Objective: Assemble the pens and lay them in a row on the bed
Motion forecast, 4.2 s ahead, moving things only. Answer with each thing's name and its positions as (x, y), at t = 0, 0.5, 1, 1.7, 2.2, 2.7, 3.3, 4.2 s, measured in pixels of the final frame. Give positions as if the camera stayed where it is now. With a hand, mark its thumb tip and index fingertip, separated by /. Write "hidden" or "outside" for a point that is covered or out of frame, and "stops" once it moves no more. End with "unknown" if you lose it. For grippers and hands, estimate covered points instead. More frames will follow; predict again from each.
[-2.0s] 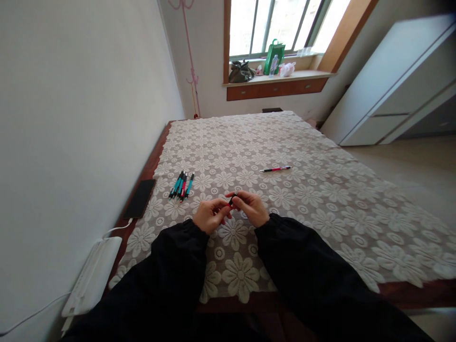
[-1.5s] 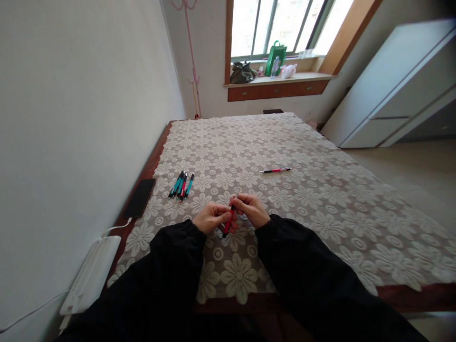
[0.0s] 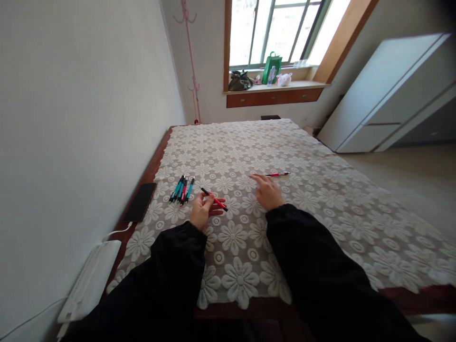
red pen with black grip: (214, 199) (207, 195) (203, 193) (203, 193) (203, 193) (205, 193) (204, 193) (209, 195)
red pen with black grip: (276, 174) (244, 192) (238, 207) (237, 207) (237, 207) (237, 206) (237, 206) (260, 188)
left hand: (215, 193)/(212, 196) (206, 191)/(204, 192) (201, 191)/(200, 192) (201, 191)/(199, 191) (201, 190)/(200, 191) (204, 192)/(202, 192) (203, 191)/(201, 191) (205, 193)/(205, 193)
right hand: (257, 191)/(247, 178) (246, 195)/(242, 191) (237, 212)/(230, 206) (238, 213)/(230, 207) (238, 213)/(230, 207) (236, 211)/(230, 206) (236, 212)/(229, 206) (258, 188)/(254, 189)

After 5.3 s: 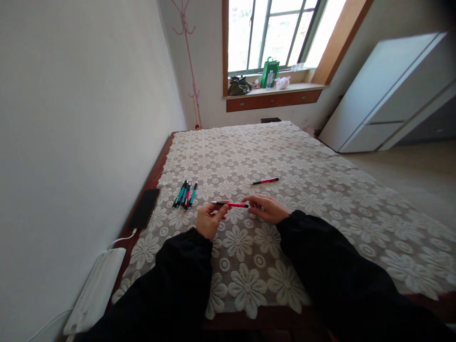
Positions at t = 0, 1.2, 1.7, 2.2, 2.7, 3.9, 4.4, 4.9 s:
red pen with black grip: (230, 204) (264, 183) stops
teal pen barrel: (193, 195) (193, 191) (202, 194) (222, 195) (240, 206) (235, 218) stops
black pen grip section: (196, 186) (195, 186) (205, 188) (230, 187) (233, 199) (224, 218) stops
left hand: (229, 206)/(229, 203) (204, 204)/(200, 192) (198, 205)/(205, 198) (215, 204)/(214, 195) (229, 212)/(225, 200) (229, 214)/(225, 228) (230, 220)/(230, 215) (230, 216)/(229, 217)
right hand: (247, 209)/(242, 205) (274, 184)/(271, 182) (270, 182)/(266, 179) (244, 200)/(241, 198) (239, 207)/(235, 214) (235, 221)/(235, 220) (235, 219)/(236, 219) (236, 219)/(233, 217)

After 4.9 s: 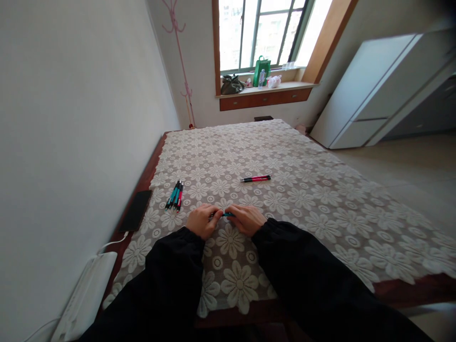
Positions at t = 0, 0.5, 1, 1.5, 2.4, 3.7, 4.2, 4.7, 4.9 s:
teal pen barrel: (229, 214) (228, 214) (229, 214) (229, 215) (241, 203) (245, 202) stops
left hand: (222, 214)/(222, 216) (222, 216)/(222, 215) (223, 217)/(221, 219) (224, 219)/(221, 218) (215, 218)/(216, 218) (218, 215)/(220, 211) (213, 211)/(218, 210) (222, 216)/(222, 212) (221, 215)/(222, 214)
right hand: (229, 218)/(226, 216) (228, 217)/(225, 216) (229, 217)/(226, 216) (228, 217)/(225, 217) (239, 206)/(234, 205) (236, 216)/(222, 213) stops

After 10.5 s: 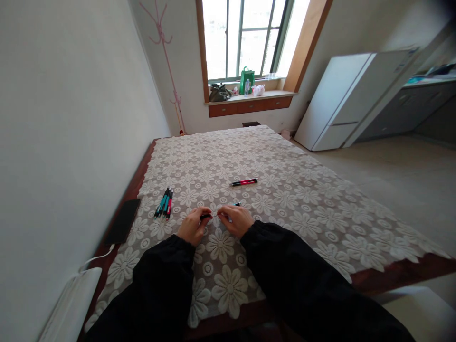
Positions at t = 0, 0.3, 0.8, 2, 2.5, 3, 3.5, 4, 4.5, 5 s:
teal pen barrel: (237, 204) (237, 204) (237, 204) (237, 204) (237, 204) (237, 204) (237, 204) (228, 208) (232, 206) (222, 214)
right hand: (220, 217)/(218, 217) (220, 217)/(218, 218) (218, 222)/(216, 219) (224, 222)/(213, 214) (223, 218)/(214, 211) (221, 212)/(219, 209) (221, 216)/(216, 207) (231, 205)/(225, 200) (233, 207)/(230, 207) (224, 214)/(223, 214)

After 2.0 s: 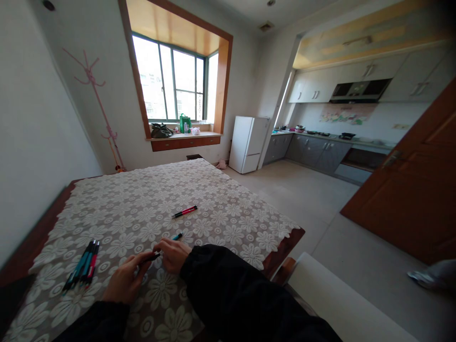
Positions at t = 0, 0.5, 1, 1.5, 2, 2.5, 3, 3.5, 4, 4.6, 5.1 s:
teal pen barrel: (177, 237) (177, 237) (177, 237) (177, 237) (170, 242) (175, 239) (165, 251) (163, 252) stops
right hand: (166, 259)/(153, 254) (164, 255)/(154, 250) (162, 249)/(159, 247) (162, 253)/(156, 245) (173, 238)/(166, 234) (176, 239)/(173, 240) (167, 250)/(165, 250) (166, 253)/(163, 254) (163, 255)/(163, 255) (159, 259)/(163, 255) (158, 259)/(162, 256)

